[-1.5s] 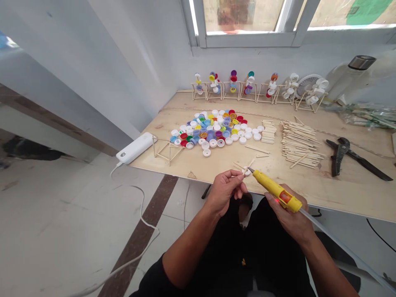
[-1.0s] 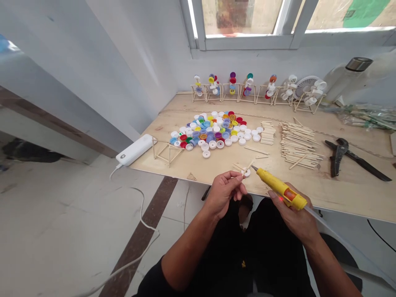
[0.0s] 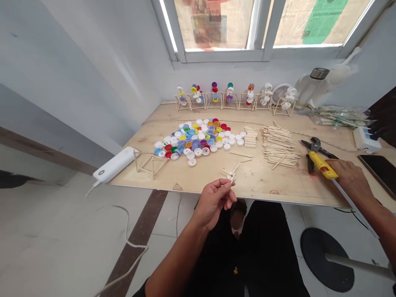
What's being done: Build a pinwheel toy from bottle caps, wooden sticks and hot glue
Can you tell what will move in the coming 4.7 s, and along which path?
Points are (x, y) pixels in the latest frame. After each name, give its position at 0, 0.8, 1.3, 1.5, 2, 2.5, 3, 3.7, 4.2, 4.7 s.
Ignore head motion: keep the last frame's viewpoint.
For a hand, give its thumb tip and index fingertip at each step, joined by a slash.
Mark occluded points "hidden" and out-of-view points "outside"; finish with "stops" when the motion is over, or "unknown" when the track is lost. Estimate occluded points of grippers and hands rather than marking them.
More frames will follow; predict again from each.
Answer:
short wooden stick: (232, 179) (232, 184) (234, 187) (235, 187) (240, 178) stops
left hand: (233, 183)/(234, 185) (233, 184)/(234, 188) (233, 188)/(236, 195) (233, 190)/(237, 195) (226, 185)/(226, 182) (228, 184)/(228, 181) (228, 183)/(227, 181) (227, 183)/(228, 182) stops
right hand: (331, 173)/(325, 166) (272, 185)/(266, 181) (235, 188)/(234, 188) (237, 185)/(237, 187) (241, 181)/(242, 183) stops

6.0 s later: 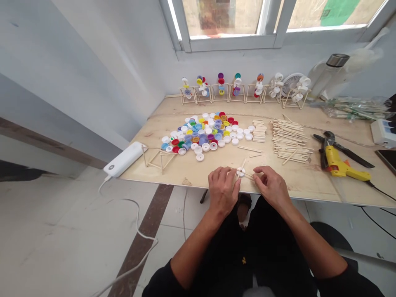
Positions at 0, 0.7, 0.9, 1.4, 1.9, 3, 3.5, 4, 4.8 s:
short wooden stick: (249, 175) (249, 175) (249, 175) (240, 182) (245, 182) (247, 183) (246, 183) (247, 183) hidden
short wooden stick: (255, 156) (255, 156) (255, 156) (255, 156) (258, 159) (250, 172) stops
left hand: (238, 181)/(237, 172) (247, 189)/(244, 171) (246, 188)/(243, 170) (230, 176)/(234, 171) (233, 177)/(234, 177) (234, 177)/(236, 178) (234, 177)/(236, 178) (234, 179)/(239, 172) (235, 182)/(244, 174)
right hand: (255, 176)/(254, 174) (261, 177)/(258, 175) (262, 176)/(259, 174) (260, 159)/(256, 157) (263, 158)/(262, 161) (254, 178)/(253, 181) stops

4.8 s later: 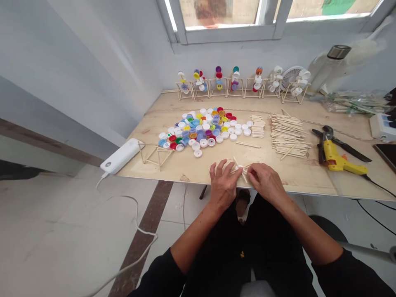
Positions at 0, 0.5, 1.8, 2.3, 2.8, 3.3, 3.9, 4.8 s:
yellow hot glue gun: (336, 160) (336, 160) (343, 158) (271, 192) (271, 192) (271, 192) (272, 192) (334, 156)
short wooden stick: (246, 169) (245, 174) (238, 175) (235, 178) (235, 178) (236, 177) (236, 177) (243, 176)
left hand: (233, 178)/(242, 170) (244, 178)/(248, 180) (242, 179)/(244, 179) (240, 181)/(242, 182) (240, 181)/(241, 182) (240, 182)/(242, 182) (240, 181)/(242, 182) (246, 181)/(248, 181)
right hand: (251, 173)/(250, 176) (249, 177)/(246, 177) (325, 165)/(326, 162) (263, 197)/(262, 197) (262, 195)/(269, 200) (262, 195)/(271, 200) (263, 195)/(272, 200) (339, 162)/(336, 157)

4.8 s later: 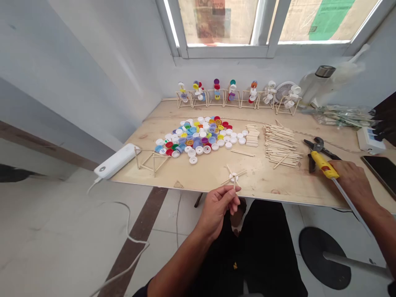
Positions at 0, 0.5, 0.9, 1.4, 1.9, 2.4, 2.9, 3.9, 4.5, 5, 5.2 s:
short wooden stick: (235, 185) (233, 187) (235, 187) (237, 191) (250, 183) (253, 181) (254, 178) (241, 178) stops
left hand: (238, 190)/(241, 190) (235, 188)/(240, 189) (237, 193)/(242, 194) (236, 196)/(241, 202) (224, 188)/(228, 182) (224, 184)/(229, 179) (228, 181)/(232, 177) stops
right hand: (329, 172)/(326, 167) (336, 177)/(334, 164) (250, 197)/(244, 193) (238, 197)/(234, 196) (252, 185)/(251, 185) (255, 184)/(254, 184) (253, 179)/(253, 180) (245, 180)/(242, 181) stops

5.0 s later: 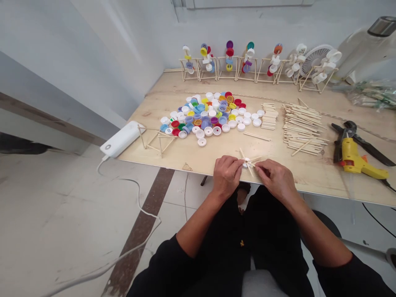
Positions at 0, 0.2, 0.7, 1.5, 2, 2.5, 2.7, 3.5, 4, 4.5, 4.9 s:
left hand: (241, 165)/(244, 163) (241, 165)/(244, 163) (240, 165)/(245, 163) (241, 170)/(250, 163) (240, 169)/(249, 163) (240, 170)/(249, 163) (240, 170)/(250, 163) (241, 170)/(250, 162) (237, 171)/(248, 162) (236, 165)/(239, 164) (229, 160)/(235, 155)
right hand: (257, 167)/(255, 169) (257, 168)/(255, 170) (257, 168)/(254, 170) (257, 168)/(255, 170) (285, 168)/(285, 158) (269, 173)/(264, 170) (265, 174)/(263, 171) (264, 170)/(262, 171) (265, 172)/(262, 172) (276, 172)/(272, 170) (278, 163)/(273, 162)

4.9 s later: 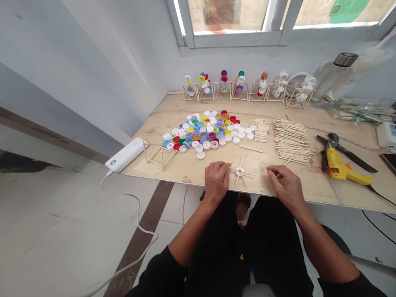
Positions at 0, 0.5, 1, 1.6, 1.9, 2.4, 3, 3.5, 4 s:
short wooden stick: hidden hidden hidden (258, 142) (259, 143) (262, 142) (257, 161) stops
right hand: (269, 172)/(266, 171) (275, 154)/(273, 152) (265, 144)/(263, 142) (262, 143)/(263, 144) (263, 145)/(264, 146) (266, 143)/(266, 145) (263, 151)/(263, 153) (261, 140)/(262, 141) (262, 140)/(262, 142)

